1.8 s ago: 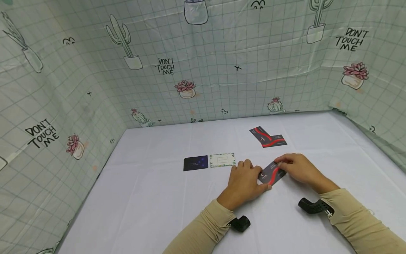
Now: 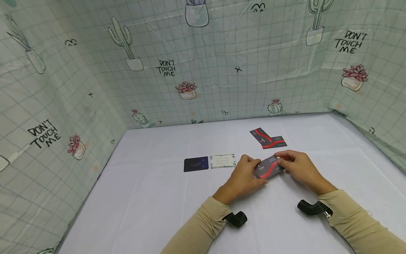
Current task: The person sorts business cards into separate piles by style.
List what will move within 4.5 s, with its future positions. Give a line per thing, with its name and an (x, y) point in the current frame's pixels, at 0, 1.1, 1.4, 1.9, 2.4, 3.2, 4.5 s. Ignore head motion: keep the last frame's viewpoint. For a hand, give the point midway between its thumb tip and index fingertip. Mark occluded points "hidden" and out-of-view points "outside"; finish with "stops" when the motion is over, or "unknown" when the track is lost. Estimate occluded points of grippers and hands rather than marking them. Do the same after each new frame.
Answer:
gray business card with red wave: (269, 168) (253, 154) (252, 153) (251, 154) (250, 157) (250, 160) (250, 160)
left hand: (264, 170) (246, 153) (244, 152) (242, 153) (241, 157) (242, 159) (249, 147)
right hand: (276, 157) (264, 148) (264, 150) (263, 150) (262, 154) (263, 154) (271, 138)

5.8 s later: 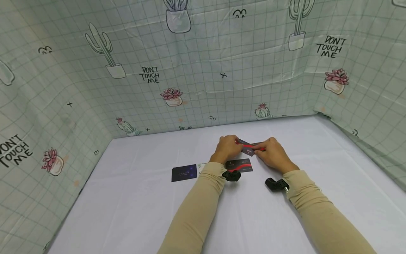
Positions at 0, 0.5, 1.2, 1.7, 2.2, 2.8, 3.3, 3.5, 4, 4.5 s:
gray business card with red wave: (247, 147) (246, 147) (245, 147) (245, 148) (246, 148) (244, 146) (241, 150) (240, 152) (239, 155) (240, 158)
left hand: (241, 143) (241, 141) (235, 140) (235, 141) (235, 142) (233, 143) (230, 147) (229, 149) (228, 151) (229, 155)
right hand: (255, 150) (254, 150) (256, 148) (256, 148) (257, 143) (255, 141) (252, 145) (251, 147) (252, 153) (251, 156)

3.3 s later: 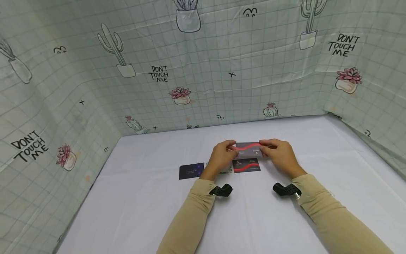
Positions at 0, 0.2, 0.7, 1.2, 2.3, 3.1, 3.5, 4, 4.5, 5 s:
gray business card with red wave: (249, 150) (248, 152) (247, 155) (247, 158) (248, 156) (249, 164) (249, 163) (253, 159) stops
left hand: (237, 146) (237, 148) (236, 151) (236, 155) (236, 154) (237, 154) (238, 153) (246, 157) (246, 157) (242, 158)
right hand: (260, 144) (259, 146) (259, 153) (259, 156) (260, 153) (254, 159) (252, 158) (257, 153) stops

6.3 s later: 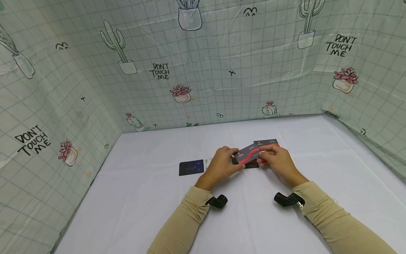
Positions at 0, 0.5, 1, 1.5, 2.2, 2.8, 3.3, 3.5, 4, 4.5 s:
left hand: (242, 157) (239, 159) (238, 161) (238, 161) (238, 160) (238, 160) (238, 161) (239, 159) (248, 154) (253, 151)
right hand: (259, 150) (258, 157) (256, 161) (256, 160) (256, 160) (256, 159) (256, 157) (260, 154) (278, 145) (280, 147)

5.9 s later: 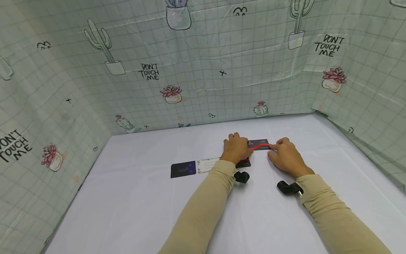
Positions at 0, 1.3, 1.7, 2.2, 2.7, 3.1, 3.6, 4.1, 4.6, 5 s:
gray business card with red wave: (258, 145) (257, 144) (258, 142) (258, 142) (253, 143) (249, 144) (245, 146) (239, 151) (237, 155) (238, 157)
left hand: (249, 146) (250, 142) (254, 137) (253, 136) (245, 137) (242, 138) (238, 141) (230, 148) (229, 155) (228, 158)
right hand: (270, 148) (271, 148) (269, 147) (269, 144) (266, 143) (262, 144) (256, 144) (251, 147) (249, 153) (249, 154)

